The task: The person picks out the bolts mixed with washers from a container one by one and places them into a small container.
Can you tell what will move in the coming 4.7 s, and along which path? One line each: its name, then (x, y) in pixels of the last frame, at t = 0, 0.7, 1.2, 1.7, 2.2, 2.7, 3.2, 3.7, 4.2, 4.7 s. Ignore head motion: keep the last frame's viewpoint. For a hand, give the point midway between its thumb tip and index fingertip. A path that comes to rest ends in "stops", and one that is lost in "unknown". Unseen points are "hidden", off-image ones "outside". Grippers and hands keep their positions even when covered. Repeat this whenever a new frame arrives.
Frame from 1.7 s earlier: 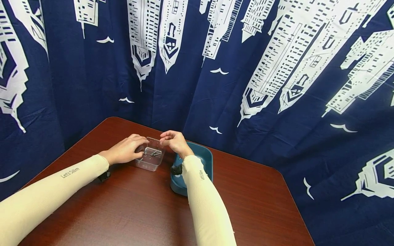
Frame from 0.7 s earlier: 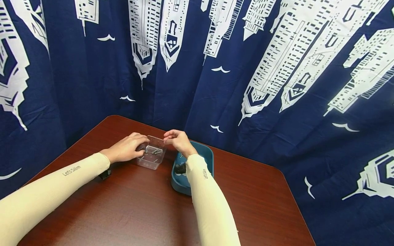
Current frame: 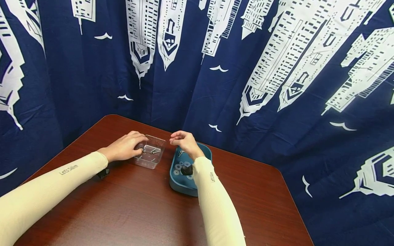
left hand: (149, 145) (159, 144) (173, 146) (180, 148) (183, 151) stops
right hand: (175, 140) (183, 142) (187, 145) (191, 147) (191, 149) (191, 152) (187, 153) (186, 155) stops

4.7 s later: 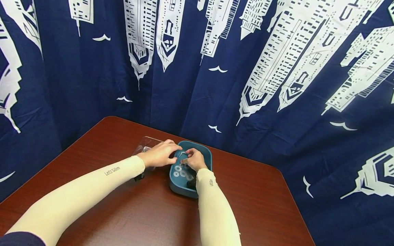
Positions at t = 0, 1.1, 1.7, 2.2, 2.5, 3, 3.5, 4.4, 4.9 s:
small silver bolt: (183, 153) (184, 153) (184, 153) (184, 153) (184, 152) (183, 150) (181, 146) (171, 141) (165, 141)
left hand: (183, 154) (183, 154) (184, 155) (184, 155) (184, 155) (182, 152) (174, 148) (160, 143) (153, 143)
right hand: (188, 157) (189, 158) (189, 158) (189, 155) (190, 153) (190, 148) (187, 144) (177, 140) (172, 140)

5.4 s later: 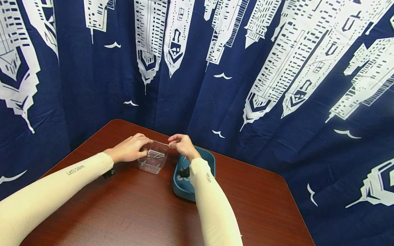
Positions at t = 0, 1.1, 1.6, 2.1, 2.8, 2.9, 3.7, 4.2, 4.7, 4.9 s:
small silver bolt: (167, 145) (161, 147) (158, 155) (158, 155) (158, 155) (158, 155) hidden hidden hidden hidden
left hand: (154, 146) (152, 149) (153, 149) (153, 149) (161, 149) (162, 149) (177, 152) (186, 156) stops
right hand: (173, 144) (168, 146) (171, 146) (179, 146) (188, 148) (189, 148) (195, 152) (196, 154) stops

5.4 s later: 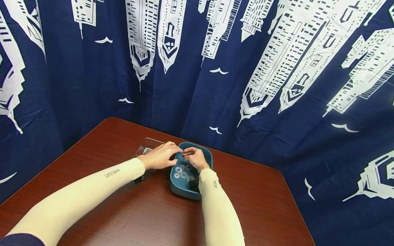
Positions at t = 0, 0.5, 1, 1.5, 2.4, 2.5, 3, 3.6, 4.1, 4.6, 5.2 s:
small silver bolt: hidden hidden hidden hidden hidden hidden (180, 160) (181, 159) (183, 155) (182, 152) (180, 146)
left hand: (184, 156) (184, 157) (184, 156) (184, 156) (185, 157) (185, 157) (185, 157) (184, 157) (184, 156) (182, 154) (174, 150)
right hand: (188, 155) (187, 156) (185, 156) (185, 156) (185, 157) (185, 157) (186, 157) (186, 157) (188, 155) (189, 150) (186, 145)

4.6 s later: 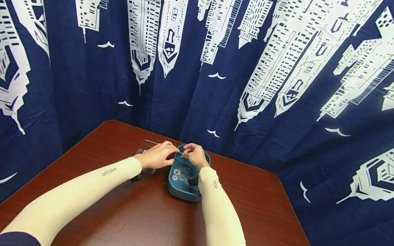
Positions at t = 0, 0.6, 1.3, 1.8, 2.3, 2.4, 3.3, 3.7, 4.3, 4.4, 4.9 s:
small silver bolt: (181, 154) (179, 148) (171, 147) (166, 147) (164, 147) (163, 147) (151, 160) stops
left hand: (181, 156) (173, 152) (161, 148) (153, 148) (147, 149) (146, 149) (147, 150) (147, 149) (152, 149) (153, 149) (161, 149)
right hand: (187, 152) (184, 147) (177, 145) (173, 145) (170, 145) (169, 145) (167, 146) (171, 145) (179, 145) (180, 146) (184, 148)

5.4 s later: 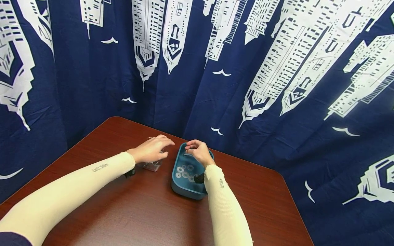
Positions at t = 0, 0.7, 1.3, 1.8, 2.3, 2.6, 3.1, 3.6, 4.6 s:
left hand: (175, 149) (186, 153) stops
right hand: (190, 148) (192, 151) (191, 153) (190, 154) (188, 156) (189, 156) (188, 157) (188, 157) (190, 153)

